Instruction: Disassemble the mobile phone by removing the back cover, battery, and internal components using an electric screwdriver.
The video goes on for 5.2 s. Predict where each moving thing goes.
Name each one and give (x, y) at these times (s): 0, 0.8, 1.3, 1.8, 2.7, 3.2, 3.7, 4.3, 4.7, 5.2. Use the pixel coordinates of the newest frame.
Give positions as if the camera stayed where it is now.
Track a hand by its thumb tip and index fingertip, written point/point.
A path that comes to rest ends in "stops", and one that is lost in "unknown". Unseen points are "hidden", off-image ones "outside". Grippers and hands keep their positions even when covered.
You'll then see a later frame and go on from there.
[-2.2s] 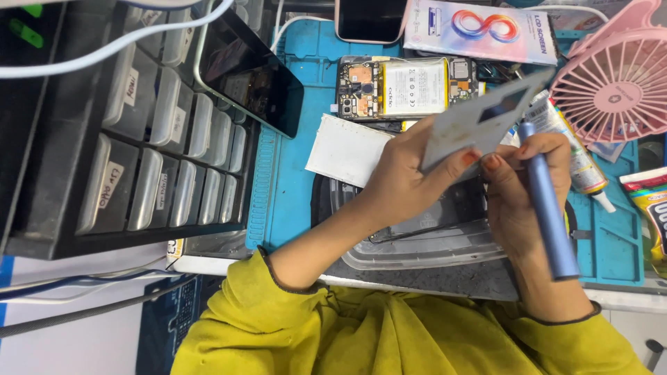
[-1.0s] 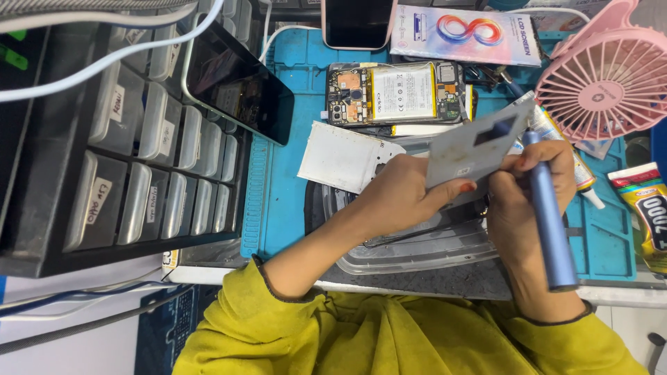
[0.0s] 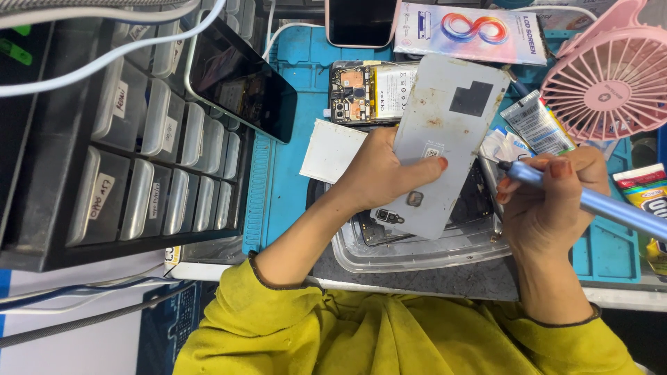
grey phone back cover: (440, 146) (441, 156) (440, 167) (439, 168) (441, 170) (440, 168) (441, 172) (438, 178) (436, 207) (418, 137)
blue electric screwdriver: (586, 199) (596, 199) (613, 197) (612, 196) (614, 193) (613, 195) (612, 194) (615, 192) (571, 196) (555, 199)
left hand: (439, 162)/(448, 152) (438, 173)/(441, 175) (438, 180)/(446, 175) (437, 182)/(447, 174) (439, 186)/(447, 181) (437, 183)/(439, 177) (436, 186)/(437, 184) (437, 194)/(435, 192) (447, 197)/(447, 199) (465, 172)/(472, 175)
right hand: (558, 161)/(546, 175) (561, 160)/(555, 173) (592, 154)/(584, 163) (591, 155)/(585, 164) (592, 154)/(589, 165) (588, 154)/(586, 166) (586, 154)/(584, 166) (595, 150)/(590, 160) (491, 158)/(519, 142) (491, 153)/(527, 141)

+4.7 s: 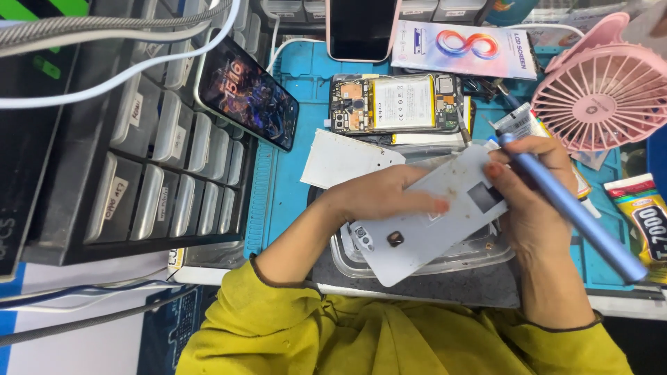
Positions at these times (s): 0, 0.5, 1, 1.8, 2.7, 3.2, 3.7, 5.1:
grey phone back cover: (436, 215) (419, 147) (399, 140) (401, 138) (403, 136) (402, 132) (404, 134) (450, 124)
blue electric screwdriver: (568, 204) (552, 208) (591, 186) (586, 187) (589, 187) (587, 187) (588, 188) (582, 190)
left hand: (447, 204)/(447, 207) (464, 180)/(471, 184) (431, 148)/(440, 149) (432, 148)/(440, 139) (432, 150)/(439, 145) (432, 148)/(439, 137) (434, 151)/(441, 134) (436, 152)/(440, 153)
right hand: (489, 167)/(516, 152) (490, 162)/(524, 151) (607, 152)/(541, 170) (555, 156)/(544, 166) (551, 155)/(539, 165) (547, 157)/(527, 172) (548, 157)/(529, 173) (538, 159)/(532, 172)

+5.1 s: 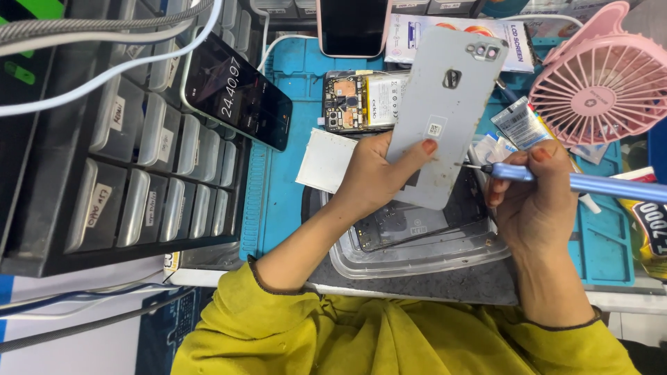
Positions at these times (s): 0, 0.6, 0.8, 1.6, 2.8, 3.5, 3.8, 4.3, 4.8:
grey phone back cover: (444, 118) (437, 114) (436, 112) (433, 113) (434, 115) (451, 125) (458, 133) stops
blue electric screwdriver: (578, 182) (579, 184) (577, 184) (577, 182) (581, 183) (585, 187) (603, 183) (602, 185) (594, 186)
left hand: (429, 146)/(435, 147) (425, 140)/(434, 136) (423, 139)/(432, 138) (423, 137)/(432, 133) (425, 139)/(435, 140) (428, 142)/(413, 176) (433, 151)/(429, 176) (434, 149)/(445, 157) (432, 146)/(443, 157)
right hand: (534, 152)/(528, 165) (528, 158)/(529, 171) (524, 161)/(528, 174) (524, 159)/(525, 174) (529, 159)/(529, 174) (546, 151)/(539, 166) (576, 145)/(575, 157) (569, 150)/(568, 167) (550, 155)/(555, 167)

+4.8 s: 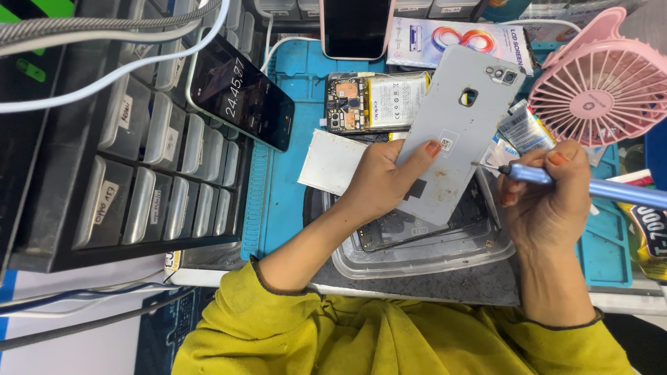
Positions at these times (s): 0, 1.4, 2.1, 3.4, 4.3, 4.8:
grey phone back cover: (455, 133) (437, 158) (437, 161) (433, 163) stops
left hand: (433, 147)/(443, 158) (438, 162)/(432, 145) (439, 163)/(435, 141) (437, 154)/(430, 145) (436, 152)/(428, 141) (434, 150)/(428, 139)
right hand: (549, 157)/(554, 169) (571, 151)/(568, 164) (561, 155)/(563, 175) (555, 151)/(559, 165) (548, 157)/(555, 171) (543, 158)/(549, 174)

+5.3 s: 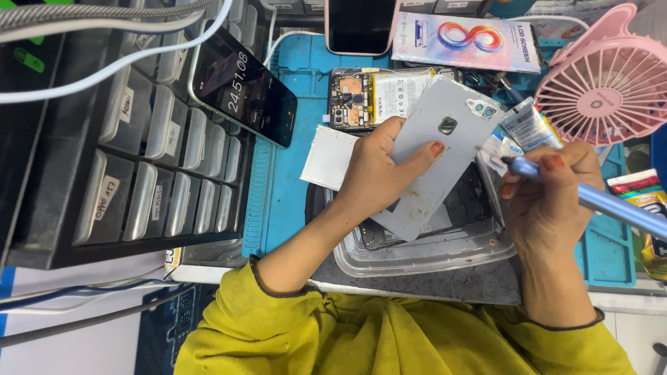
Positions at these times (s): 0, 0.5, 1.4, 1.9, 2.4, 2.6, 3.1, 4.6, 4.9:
grey phone back cover: (432, 157) (434, 161) (436, 162) (436, 160) (431, 155) (431, 155) (433, 155) (405, 188) (396, 196)
left hand: (438, 146)/(431, 134) (440, 151)/(433, 141) (442, 154)/(435, 141) (441, 151)/(431, 144) (434, 143)/(428, 135) (435, 144)/(430, 132) (435, 143)/(424, 144) (429, 160)/(429, 152) (430, 158)/(418, 159)
right hand: (548, 157)/(554, 173) (569, 152)/(569, 166) (568, 153)/(568, 169) (557, 155)/(563, 171) (542, 161)/(546, 174) (538, 163)/(545, 178) (547, 166)/(549, 181) (557, 165)/(552, 176) (550, 162)/(544, 179)

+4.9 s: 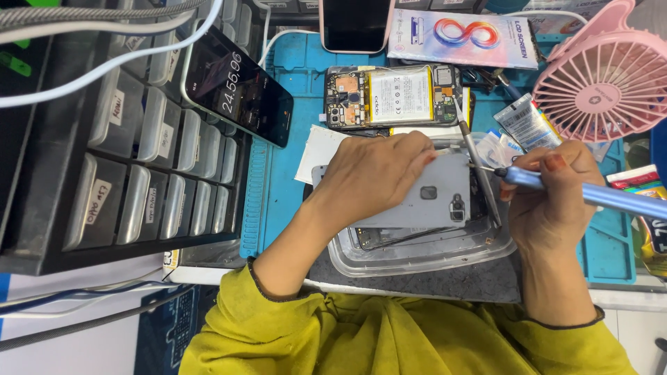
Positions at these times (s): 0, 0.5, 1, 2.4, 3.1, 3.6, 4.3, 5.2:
grey phone back cover: (394, 194) (389, 192) (388, 191) (385, 187) stops
left hand: (428, 155)/(416, 156) (433, 159)/(397, 173) (432, 158)/(395, 173) (428, 151)/(396, 168) (425, 146)/(389, 165) stops
right hand: (549, 158)/(543, 174) (541, 166)/(547, 184) (539, 168)/(544, 184) (535, 171)/(545, 187) (531, 176)/(542, 190) stops

